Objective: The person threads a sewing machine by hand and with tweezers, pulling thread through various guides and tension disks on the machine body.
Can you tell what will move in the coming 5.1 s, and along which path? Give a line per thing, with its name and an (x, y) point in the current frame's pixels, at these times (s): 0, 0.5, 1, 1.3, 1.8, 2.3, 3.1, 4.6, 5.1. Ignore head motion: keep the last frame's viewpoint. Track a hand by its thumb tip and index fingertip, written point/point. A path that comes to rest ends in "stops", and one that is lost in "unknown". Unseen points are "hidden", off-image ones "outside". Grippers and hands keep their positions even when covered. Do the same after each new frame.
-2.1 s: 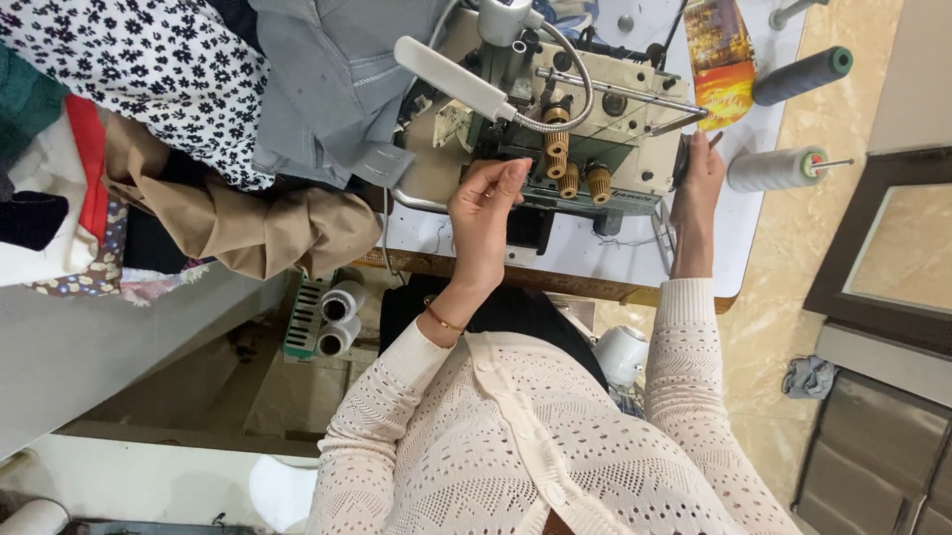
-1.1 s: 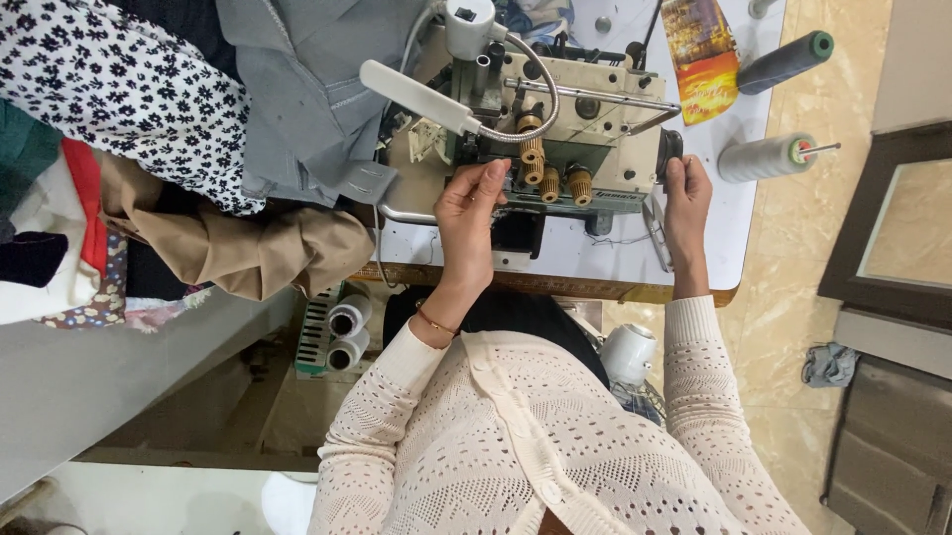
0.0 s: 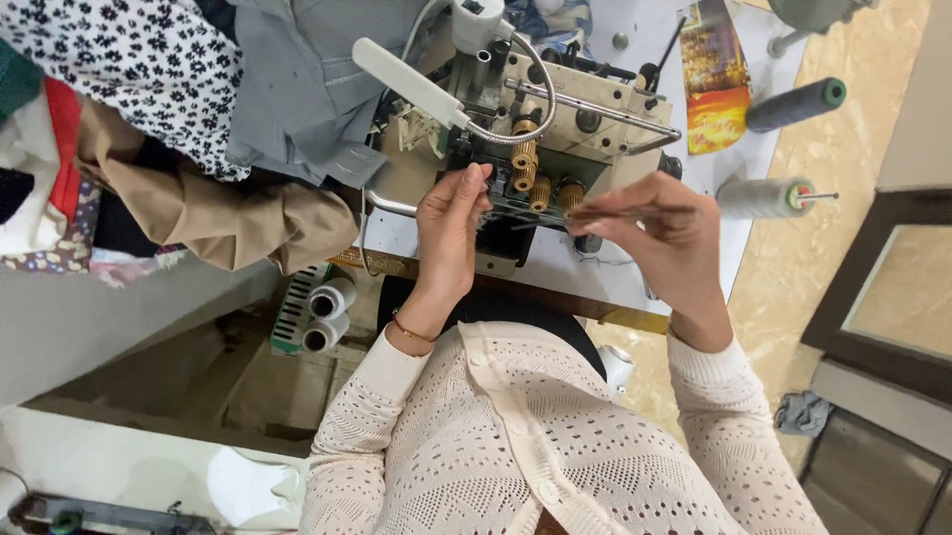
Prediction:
metal tweezers: (617, 214) (598, 183) (591, 191) (586, 191) (594, 188) (599, 157) (585, 172) (563, 190) (565, 187)
right hand: (584, 223)/(594, 206) (563, 195)/(573, 174) (556, 190)/(563, 189) (552, 188)/(559, 189) (553, 180)/(561, 187) (564, 150)/(567, 158) (553, 158)/(561, 169) (533, 168)/(543, 181) (535, 169)/(544, 176)

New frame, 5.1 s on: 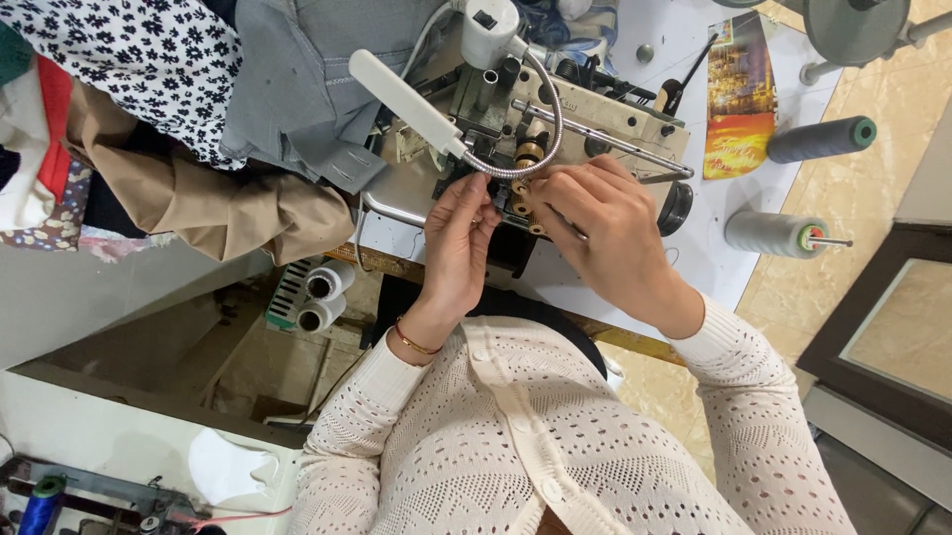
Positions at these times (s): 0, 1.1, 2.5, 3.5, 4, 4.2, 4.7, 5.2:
metal tweezers: (556, 217) (530, 225) (557, 226) (549, 229) stops
left hand: (478, 184)/(488, 177) (479, 180)/(487, 172) (466, 181)/(471, 174) (471, 181)/(476, 177) (483, 196)/(481, 170) (486, 197)/(478, 167) stops
right hand: (528, 194)/(535, 203) (516, 217)/(515, 225) (529, 194)/(532, 211) (519, 197)/(524, 213) (521, 199)/(524, 215) (521, 201)/(525, 215) stops

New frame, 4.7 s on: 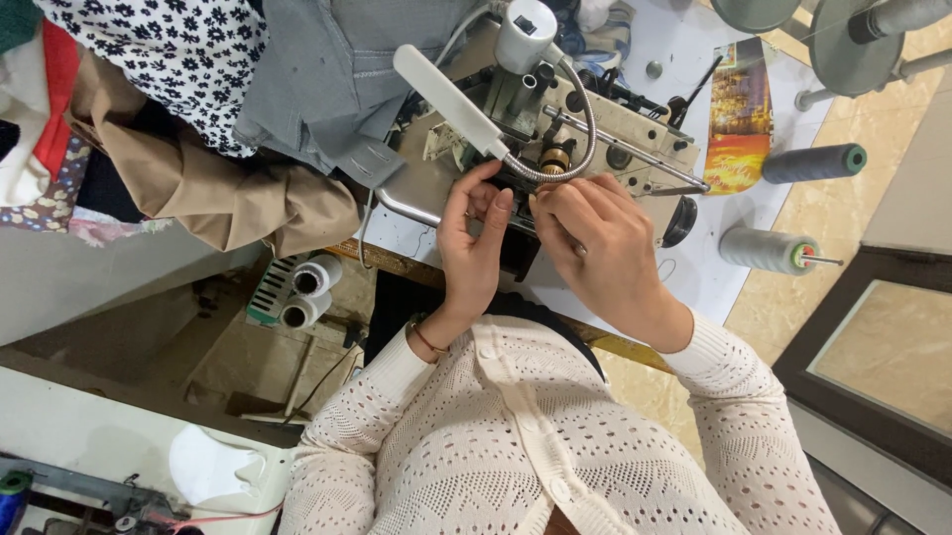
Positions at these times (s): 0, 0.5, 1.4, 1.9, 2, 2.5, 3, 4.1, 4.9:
metal tweezers: (565, 232) (566, 229) (574, 232) (567, 238) (568, 241) (602, 224) (610, 218) (614, 221) (581, 236)
thin sewing thread: hidden hidden hidden hidden (511, 174) (491, 171) (501, 172) stops
left hand: (507, 194)/(497, 163) (506, 196)/(499, 164) (497, 196)/(493, 166) (509, 187)/(500, 164) (507, 179)/(501, 162) (476, 172)/(487, 166) (494, 173)/(497, 164) (490, 193)/(502, 175) (490, 179)/(503, 179)
right hand: (535, 200)/(541, 214) (535, 203)/(542, 209) (545, 208)/(548, 214) (546, 224)/(545, 226) (550, 227)/(547, 229) (569, 212)/(577, 211) (574, 209)/(587, 204) (578, 209)/(586, 219) (554, 228)/(566, 226)

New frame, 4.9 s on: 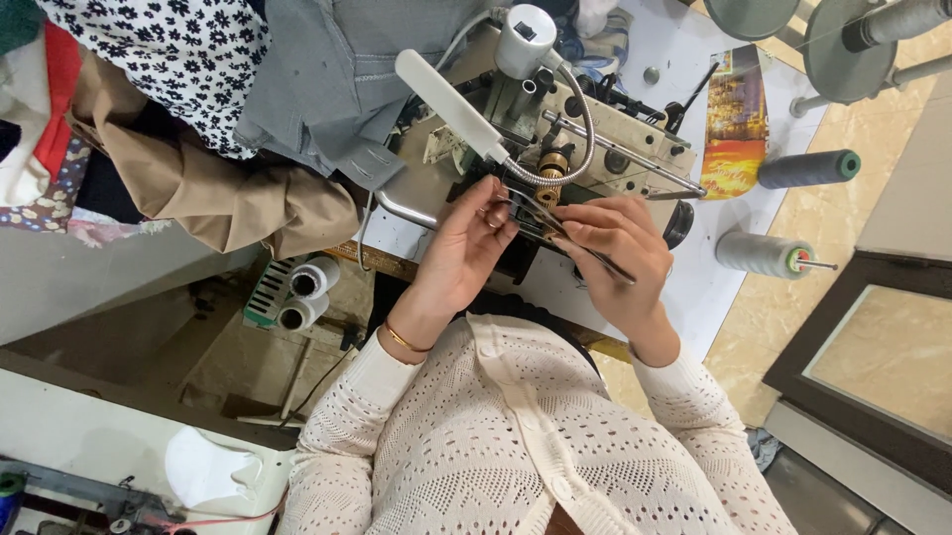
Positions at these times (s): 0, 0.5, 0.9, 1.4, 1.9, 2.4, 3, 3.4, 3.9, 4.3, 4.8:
right hand: (550, 234)/(563, 232) (553, 238)/(563, 236) (556, 238)/(567, 238) (550, 229)/(560, 232) (565, 218)/(574, 223) (576, 217)/(586, 224) (574, 228)/(584, 235) (572, 228)/(580, 238) (568, 222)/(574, 232) (562, 225)/(569, 236) (557, 223)/(563, 240)

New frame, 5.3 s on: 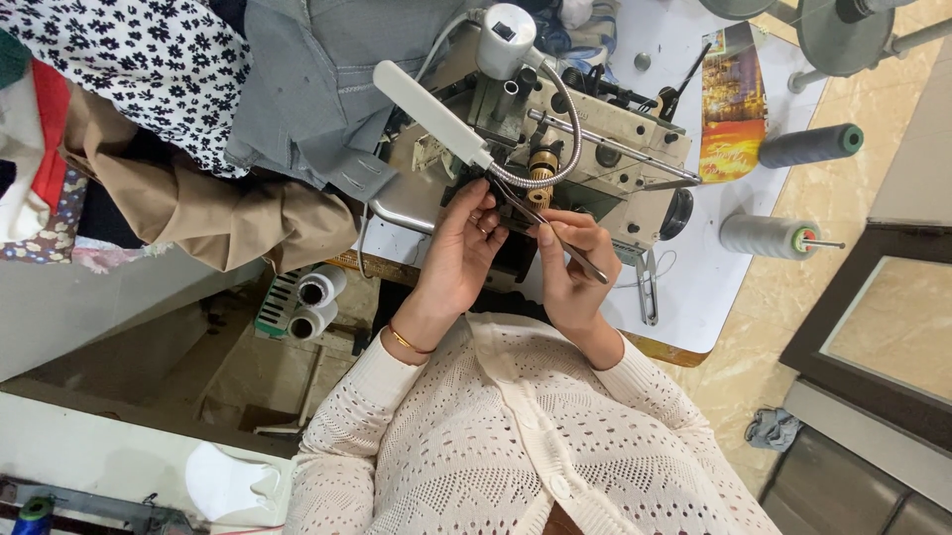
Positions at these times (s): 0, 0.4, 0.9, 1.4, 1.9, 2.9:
metal tweezers: (556, 236) (551, 239) (533, 248) (584, 219) (586, 233) (541, 249)
left hand: (481, 186)/(484, 188) (479, 186)/(483, 191) (476, 189)/(479, 185) (502, 194)/(477, 172) (482, 182)/(495, 177) (479, 181)/(493, 179)
right hand: (544, 225)/(555, 233) (541, 228)/(548, 236) (516, 222)/(517, 227) (578, 207)/(590, 215) (577, 216)/(586, 226) (531, 245)/(533, 249)

